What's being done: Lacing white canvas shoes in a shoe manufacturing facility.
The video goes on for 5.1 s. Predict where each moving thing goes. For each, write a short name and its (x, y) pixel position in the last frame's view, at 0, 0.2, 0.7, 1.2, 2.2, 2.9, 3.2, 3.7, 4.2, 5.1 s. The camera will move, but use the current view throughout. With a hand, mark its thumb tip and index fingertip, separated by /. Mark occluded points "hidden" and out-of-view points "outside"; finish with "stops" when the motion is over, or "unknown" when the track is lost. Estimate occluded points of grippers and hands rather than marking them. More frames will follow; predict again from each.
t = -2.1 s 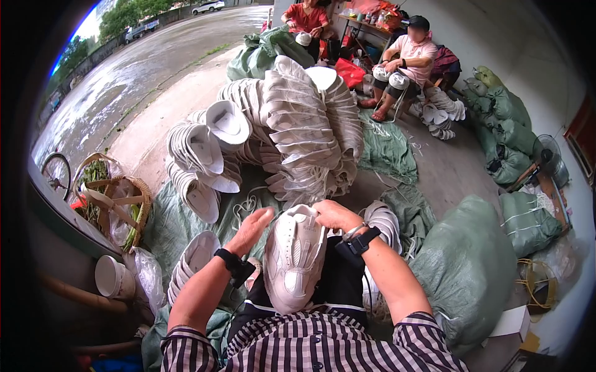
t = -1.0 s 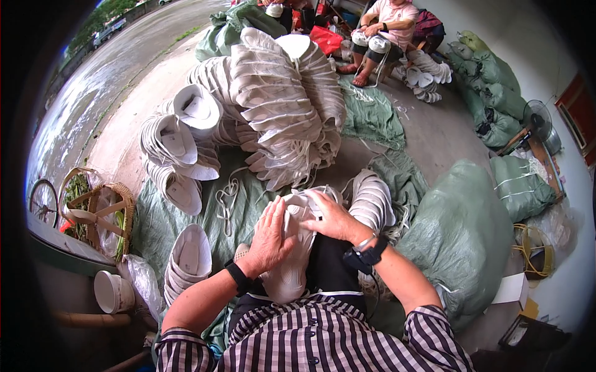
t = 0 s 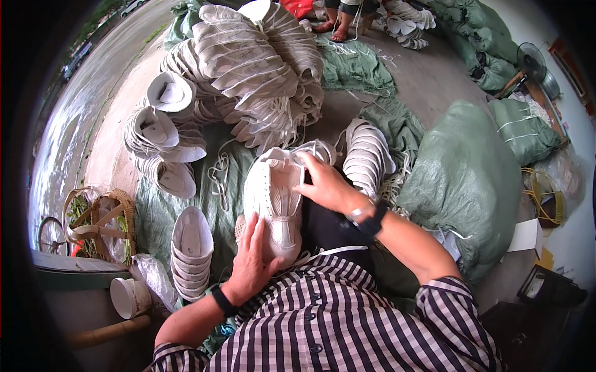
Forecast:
white flat shoelace: (333, 250) (298, 263) (336, 243) (339, 247) (323, 200) (317, 215) (326, 211) (285, 203) (297, 196) (291, 213)
left hand: (280, 261)/(260, 219) (259, 280)/(256, 263) (180, 273)/(180, 276) (221, 244)/(221, 248) (279, 219)/(276, 226) (271, 164)/(271, 154) (264, 158)/(265, 153) (270, 230)/(261, 196) (266, 229)/(271, 199) (278, 213)/(270, 201)
right hand: (296, 185)/(299, 156) (331, 263)/(332, 252) (469, 178)/(463, 177) (427, 174)/(432, 168) (337, 189)/(338, 169) (295, 186)/(293, 183) (295, 181)/(294, 179) (272, 196)/(268, 191) (294, 183)/(291, 187) (302, 213)/(304, 212)

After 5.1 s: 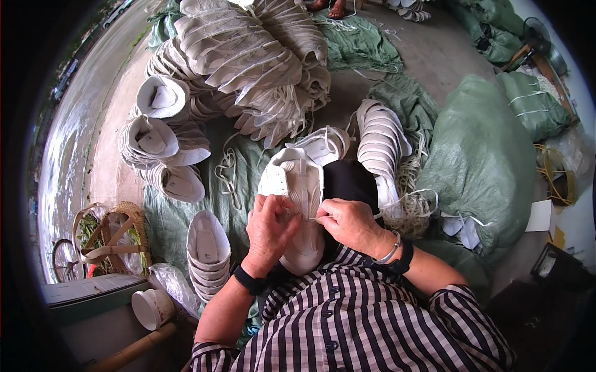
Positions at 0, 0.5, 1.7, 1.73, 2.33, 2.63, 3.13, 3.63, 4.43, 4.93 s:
left hand: (297, 219)/(287, 208) (295, 221)/(285, 209) (290, 231)/(290, 215) (290, 230)/(292, 215) (291, 225)/(291, 221) (285, 221)/(281, 220) (90, 237)/(91, 242) (98, 236)/(96, 227) (309, 199)/(306, 196) (312, 220)/(308, 220)
right hand: (322, 217)/(324, 215) (316, 218)/(318, 219) (309, 220)/(313, 219) (311, 220)/(315, 217) (312, 219)/(311, 216) (316, 224)/(316, 220) (495, 175)/(488, 165) (537, 228)/(535, 223) (330, 194)/(334, 185) (325, 224)/(323, 225)

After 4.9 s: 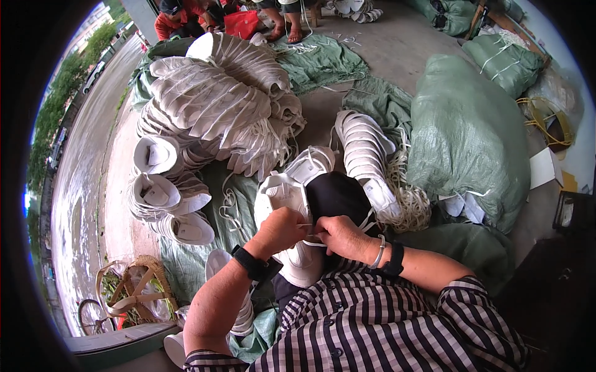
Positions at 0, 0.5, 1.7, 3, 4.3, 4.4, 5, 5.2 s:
white canvas shoe upper: (290, 228) (287, 222) (278, 211) (287, 229) stops
left hand: (306, 232)/(304, 233) (305, 228)/(302, 227) (302, 226)/(297, 224) (296, 211)/(295, 213) (279, 239)/(280, 235) (282, 240)/(283, 236) (284, 241)/(285, 245) (289, 240)/(288, 244)
right hand: (319, 233)/(318, 235) (314, 231)/(313, 235) (306, 228)/(301, 216) (314, 229)/(318, 221) (281, 189)/(283, 192) (280, 189)/(283, 191) (307, 213)/(308, 222) (286, 198)/(285, 207)

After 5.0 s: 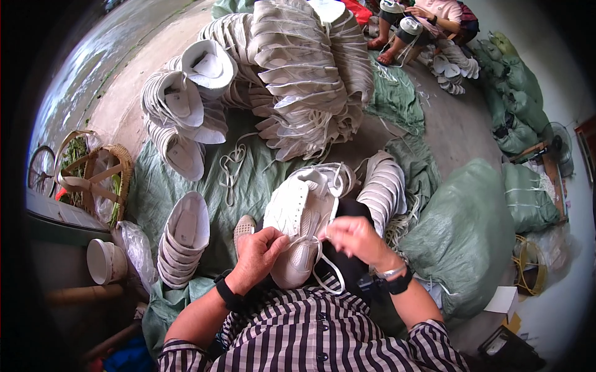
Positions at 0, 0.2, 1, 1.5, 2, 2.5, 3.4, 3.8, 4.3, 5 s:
white canvas shoe upper: (298, 231) (296, 230) (290, 227) (296, 218) (311, 208) (303, 213) (301, 231) (303, 229) (312, 229) (307, 231)
white flat shoelace: (319, 251) (319, 252) (316, 254) (304, 233) hidden hidden (326, 245) (324, 232) (447, 202) (357, 241)
left hand: (285, 239)/(282, 242) (290, 241)/(285, 242) (299, 235)/(295, 235) (302, 241)/(297, 235) (298, 230)/(303, 220) (303, 241)/(297, 233) (313, 207)/(315, 207) (298, 252)/(308, 208) (306, 251)/(321, 203) (350, 236)/(349, 235)
right hand: (329, 231)/(321, 237) (316, 203)/(307, 210) (312, 234)/(303, 235) (310, 223)/(306, 233) (308, 233)/(311, 234) (307, 239)/(306, 234) (328, 196)/(310, 198) (355, 168)/(342, 173) unknown

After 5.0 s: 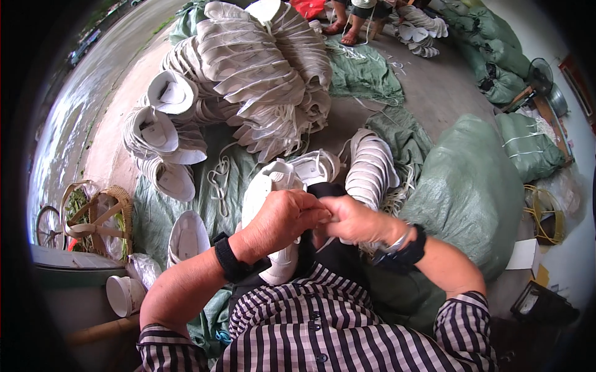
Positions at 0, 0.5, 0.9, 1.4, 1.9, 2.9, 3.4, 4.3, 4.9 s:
white flat shoelace: (328, 221) (292, 221) (299, 226) (305, 211) (288, 182) (292, 204) (294, 214) (280, 234) (286, 228)
left hand: (319, 218)/(320, 217) (265, 240)/(261, 236) (275, 241)/(277, 230) (283, 245)/(284, 241) (277, 249)/(266, 222) (271, 217)/(269, 205) (163, 178)/(164, 185) (98, 226)/(100, 224) (239, 206)/(245, 208)
right hand: (313, 229)/(307, 227) (293, 237)/(302, 249) (311, 246)/(320, 253) (330, 193)/(334, 207) (295, 129)/(304, 151) (277, 212)/(303, 195) (380, 181)/(382, 195) (464, 265)/(461, 267) (336, 197)/(336, 172)

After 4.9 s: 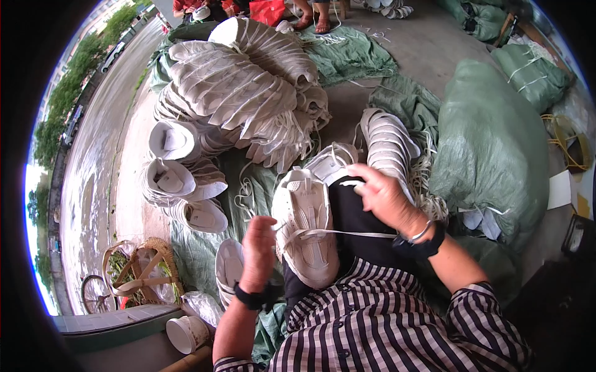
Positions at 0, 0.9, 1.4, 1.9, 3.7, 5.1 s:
white canvas shoe upper: (305, 229) (305, 229) (305, 229) (305, 229) (302, 211) (307, 227)
left hand: (268, 224)/(275, 224) (292, 237)/(296, 246) (289, 233)/(290, 241) (292, 231)/(291, 240) (309, 209)/(313, 203) (291, 213)/(290, 204)
right hand: (360, 188)/(351, 163) (339, 228)/(347, 230) (341, 231)/(345, 232) (337, 230)/(344, 232) (338, 230)/(328, 221) (328, 203)/(328, 202)

